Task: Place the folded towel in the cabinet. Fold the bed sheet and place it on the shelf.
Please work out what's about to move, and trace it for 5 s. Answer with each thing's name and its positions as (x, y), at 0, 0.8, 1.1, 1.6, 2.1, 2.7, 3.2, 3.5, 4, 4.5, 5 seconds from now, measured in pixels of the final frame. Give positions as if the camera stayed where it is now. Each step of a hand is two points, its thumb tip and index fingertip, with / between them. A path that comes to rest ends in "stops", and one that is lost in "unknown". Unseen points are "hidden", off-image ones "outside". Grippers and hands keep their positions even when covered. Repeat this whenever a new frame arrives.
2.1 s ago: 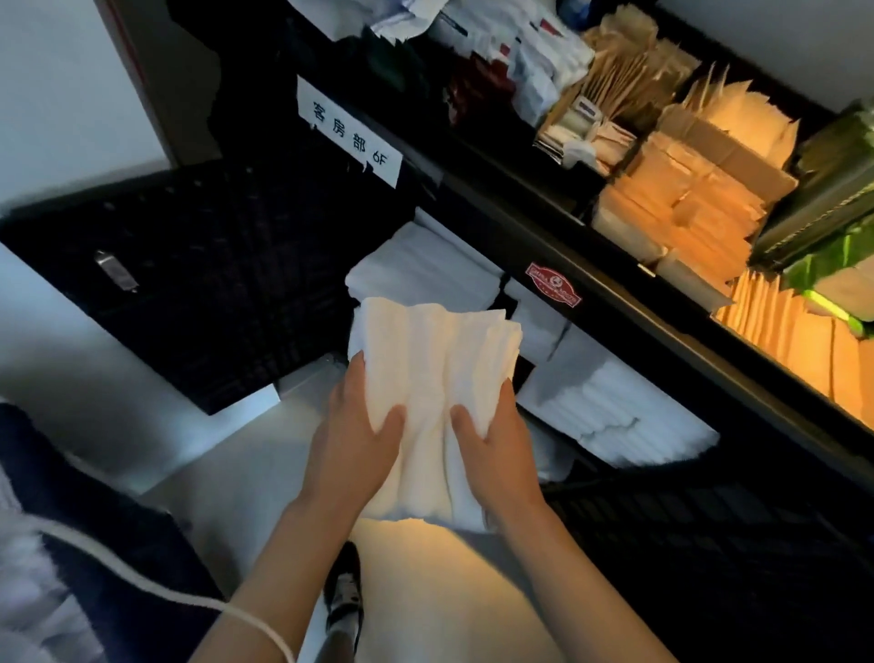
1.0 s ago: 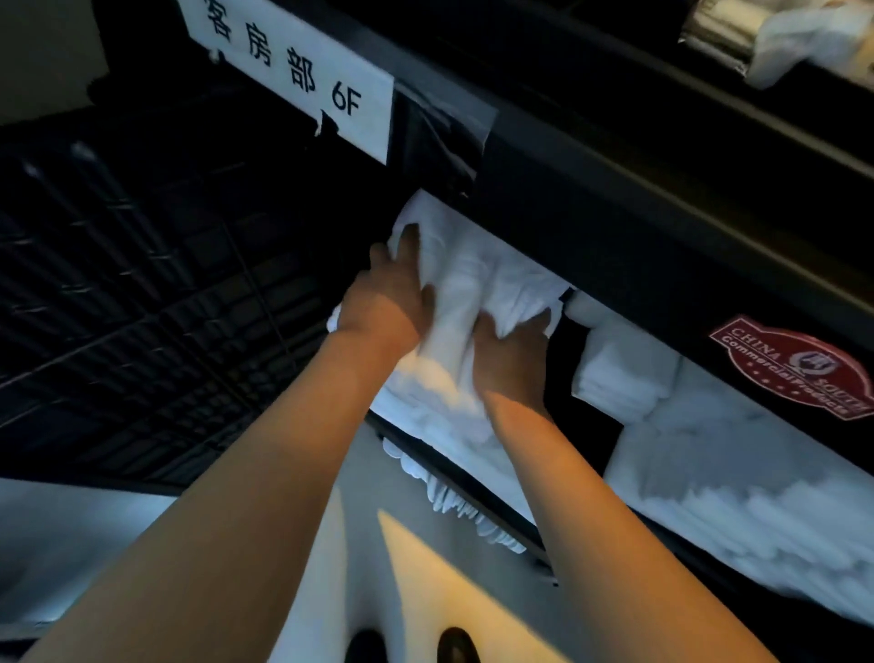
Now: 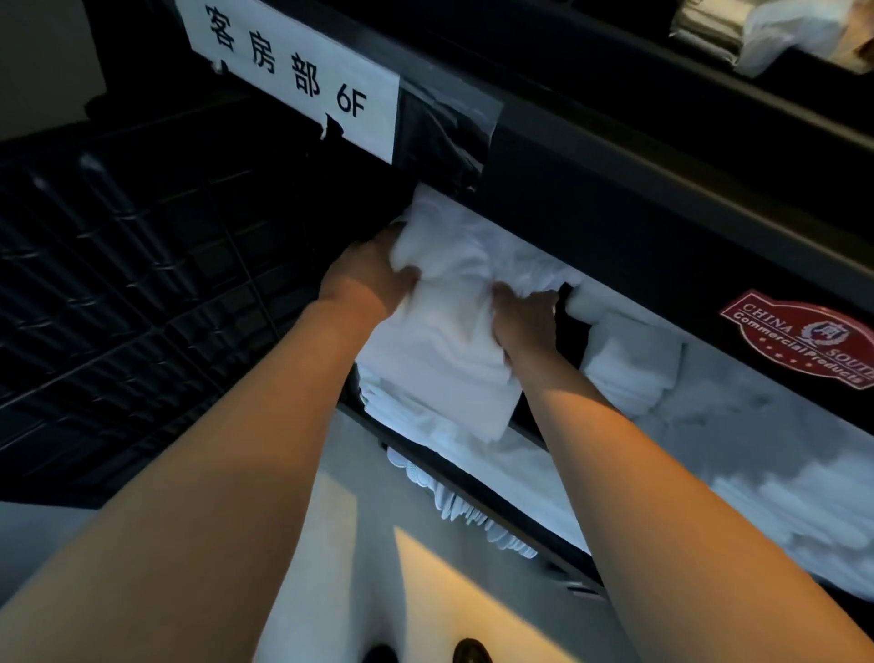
folded white towel: (462, 280) (441, 283) (447, 273) (443, 261) (442, 265) (477, 316) (477, 316) (477, 316) hidden hidden hidden
left hand: (420, 271)/(401, 226) (375, 385)/(419, 288) (385, 364)/(421, 273) (405, 352)/(420, 255) (407, 348)/(415, 243) (329, 429)/(291, 320) unknown
right hand: (505, 281)/(539, 291) (443, 418)/(463, 309) (456, 392)/(469, 295) (404, 351)/(449, 256) (416, 352)/(466, 253) (339, 434)/(382, 304) unknown

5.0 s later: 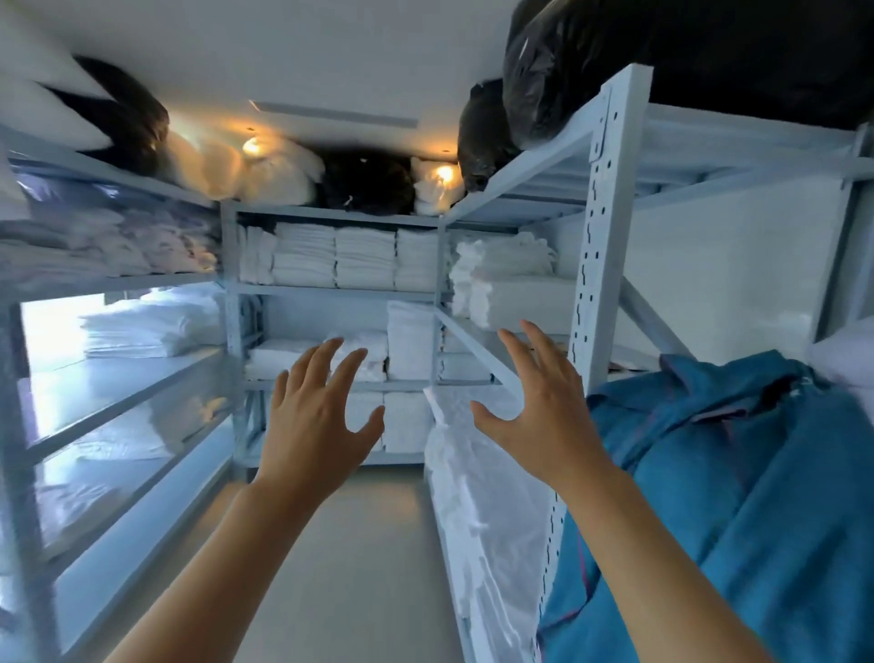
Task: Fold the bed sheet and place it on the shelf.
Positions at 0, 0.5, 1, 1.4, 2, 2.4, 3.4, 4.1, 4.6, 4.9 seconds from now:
left hand: (382, 410)/(361, 351) (345, 355)/(331, 320) (361, 337)/(350, 309) (370, 334)/(363, 313) (357, 314)/(352, 298) (346, 309)/(342, 295) (387, 309)/(386, 299) (401, 312)/(404, 305) (410, 331)/(413, 327) (420, 346)/(424, 341)
right hand: (472, 399)/(504, 331) (410, 354)/(429, 312) (413, 338)/(427, 305) (412, 336)/(426, 310) (386, 314)/(398, 294) (372, 308)/(382, 289) (404, 312)/(412, 301) (411, 314)/(421, 305) (419, 333)/(431, 327) (431, 350)/(443, 346)

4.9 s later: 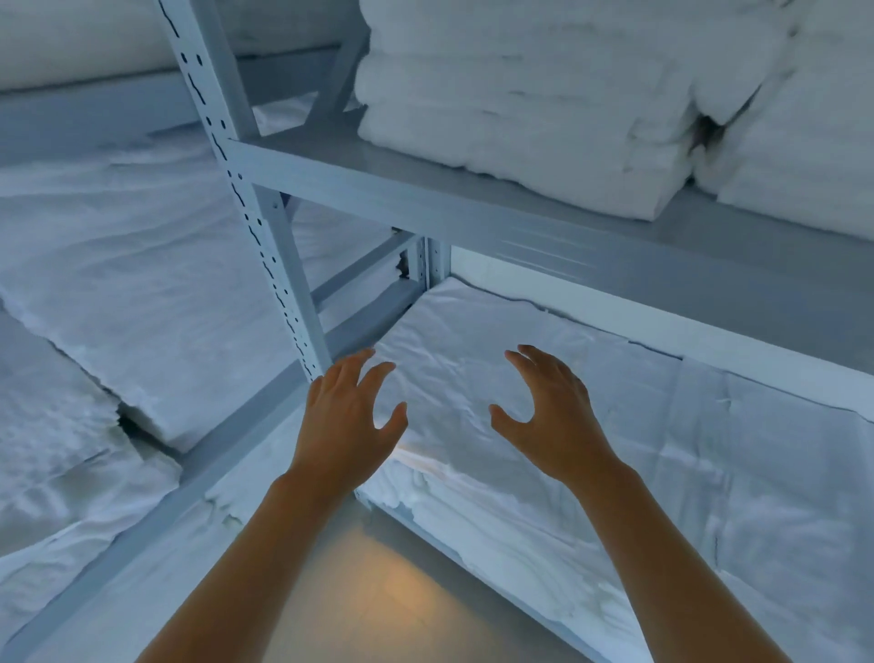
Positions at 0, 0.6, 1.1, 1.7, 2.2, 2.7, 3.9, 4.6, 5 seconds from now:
white bed sheet: (481, 390) (481, 390) (481, 390) (481, 390) (481, 390) (481, 390) (494, 354) (490, 405) (534, 424)
left hand: (404, 403)/(391, 366) (439, 414)/(434, 391) (428, 422)/(431, 400) (392, 427)/(398, 401) (363, 405)/(352, 382) (355, 401)/(346, 380) (350, 405)/(352, 394) (445, 411)/(445, 395) (535, 438)/(537, 427)
right hand: (491, 404)/(510, 350) (497, 423)/(513, 394) (456, 425)/(475, 406) (432, 437)/(449, 415) (367, 369)/(379, 352) (369, 368)/(359, 359) (397, 335)/(401, 322) (486, 320)/(488, 307) (565, 331)/(564, 317)

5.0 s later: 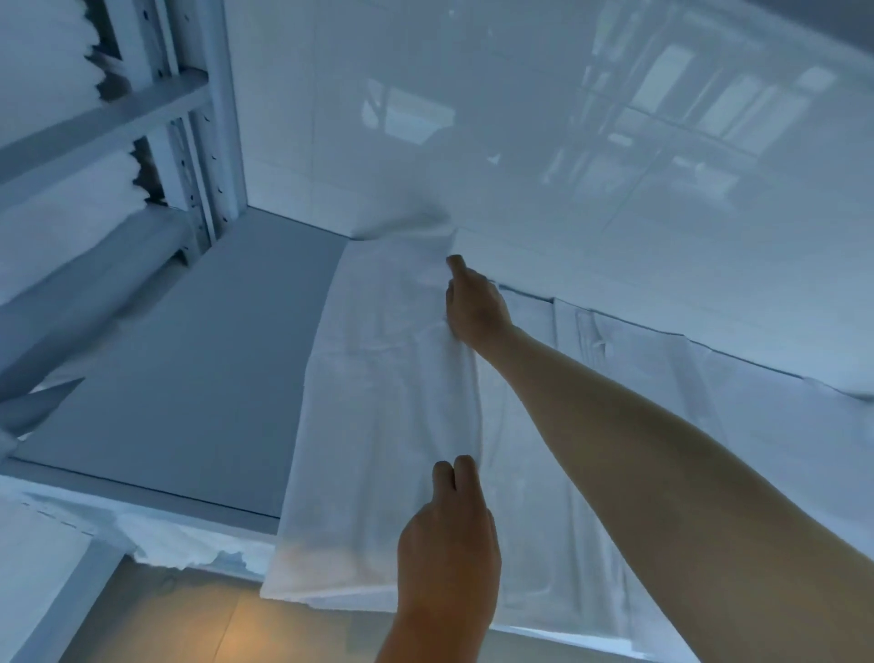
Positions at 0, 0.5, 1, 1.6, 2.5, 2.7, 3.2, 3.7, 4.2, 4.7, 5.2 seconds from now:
white bed sheet: (417, 417) (449, 433) (438, 429) (367, 412) (357, 413) (378, 410) (399, 428) (415, 428) (400, 450) (399, 450) (396, 495)
left hand: (471, 488)/(469, 464) (608, 590)/(589, 549) (429, 500)/(419, 454) (444, 538)/(418, 498) (481, 629)/(488, 579) (514, 621)/(529, 577) (519, 556)/(511, 548) (368, 490)/(362, 444) (344, 479)/(347, 436) (355, 466)/(359, 420) (330, 569)/(342, 503)
right hand: (459, 286)/(453, 264) (545, 408)/(568, 380) (521, 419)/(530, 391) (464, 408)/(468, 375) (482, 348)/(483, 320) (504, 335)/(500, 299) (505, 388)/(510, 353) (436, 415)/(446, 382) (416, 471)/(431, 431) (440, 466)/(453, 427) (430, 565)/(451, 505)

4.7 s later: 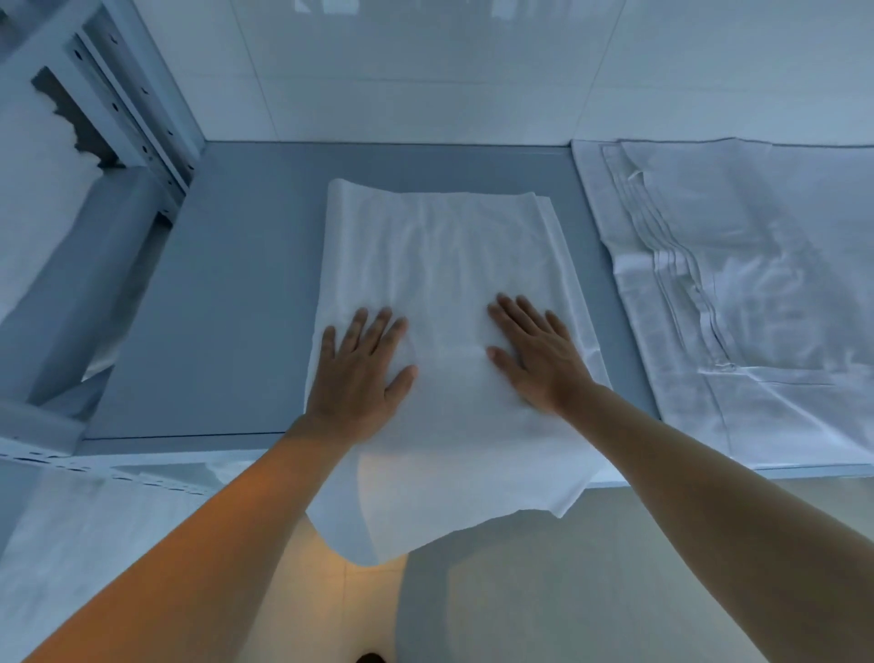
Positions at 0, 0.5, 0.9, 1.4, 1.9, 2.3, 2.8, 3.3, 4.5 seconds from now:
white bed sheet: (448, 349) (454, 384) (450, 381) (447, 381) (442, 128) (431, 324) (443, 319) (447, 328) (439, 345)
left hand: (408, 365)/(397, 322) (414, 462)/(405, 402) (394, 480)/(406, 388) (380, 495)/(384, 453) (280, 63)/outside (357, 446)/(376, 380) (367, 339)/(350, 296) (372, 295)/(346, 256) (347, 310)/(338, 278)
right hand: (494, 344)/(497, 303) (510, 436)/(516, 377) (517, 462)/(509, 365) (548, 449)/(522, 414) (640, 89)/(595, 20) (544, 429)/(496, 369) (427, 354)/(433, 307) (429, 351)/(444, 304) (387, 355)/(425, 315)

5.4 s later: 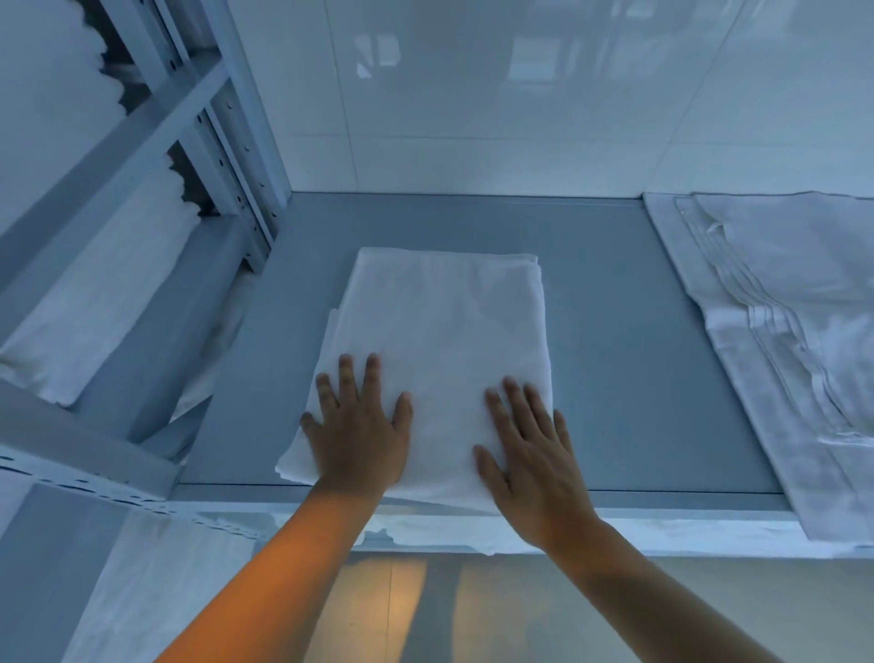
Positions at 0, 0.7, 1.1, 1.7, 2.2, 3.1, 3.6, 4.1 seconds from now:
white bed sheet: (434, 369) (358, 316) (347, 290) stops
white bed sheet with layered hems: (795, 342) (795, 342) (795, 342) (795, 342) outside (814, 371) (861, 370) (845, 376)
left hand: (403, 395)/(371, 357) (307, 373)/(301, 346) (435, 352)/(427, 319) (862, 396)/(840, 358) (869, 420)/(843, 379) (669, 433)/(661, 390) (861, 418)/(825, 376) outside/(860, 383)
right hand: (481, 444)/(495, 387) (387, 372)/(402, 329) (519, 379)/(519, 338) outside outside (699, 439)/(703, 391) (873, 410)/(867, 370) outside

